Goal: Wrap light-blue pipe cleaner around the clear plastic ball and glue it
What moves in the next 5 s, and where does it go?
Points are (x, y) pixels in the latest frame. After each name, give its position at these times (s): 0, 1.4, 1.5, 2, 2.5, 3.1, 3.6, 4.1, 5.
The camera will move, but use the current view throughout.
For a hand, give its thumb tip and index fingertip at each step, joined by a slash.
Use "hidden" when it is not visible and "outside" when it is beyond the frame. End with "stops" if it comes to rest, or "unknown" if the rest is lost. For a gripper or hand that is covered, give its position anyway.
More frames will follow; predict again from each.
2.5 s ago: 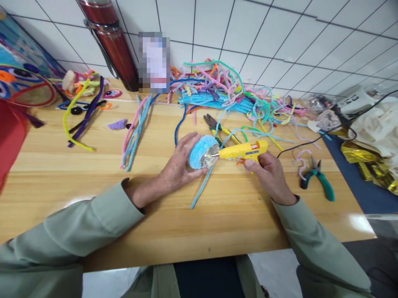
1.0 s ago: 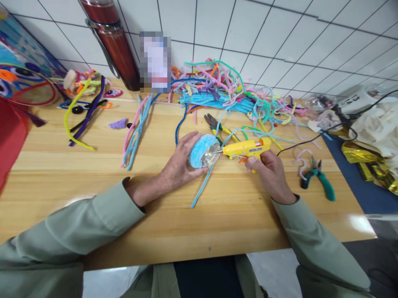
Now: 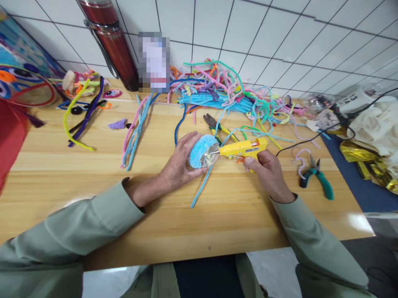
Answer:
yellow hot glue gun: (244, 148) (262, 158) (262, 156) (268, 158) stops
right hand: (243, 157)/(246, 164) (270, 162)/(272, 167) (272, 159)/(274, 160) (217, 166)/(210, 160) (217, 161)/(213, 162) (217, 161)/(217, 159) (219, 159)/(217, 162) (223, 158)/(219, 162) (220, 157)/(217, 158)

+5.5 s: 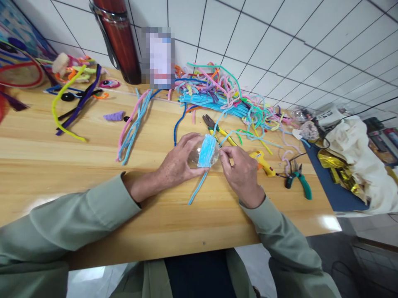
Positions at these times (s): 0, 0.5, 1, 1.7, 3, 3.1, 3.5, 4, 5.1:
right hand: (222, 151)/(218, 153) (231, 151)/(228, 152) (235, 153)/(233, 161) (234, 157)/(233, 162) (229, 165)/(235, 162) (231, 162)/(234, 164) (239, 157)/(234, 161) (228, 163)/(234, 162) (232, 159)/(230, 166)

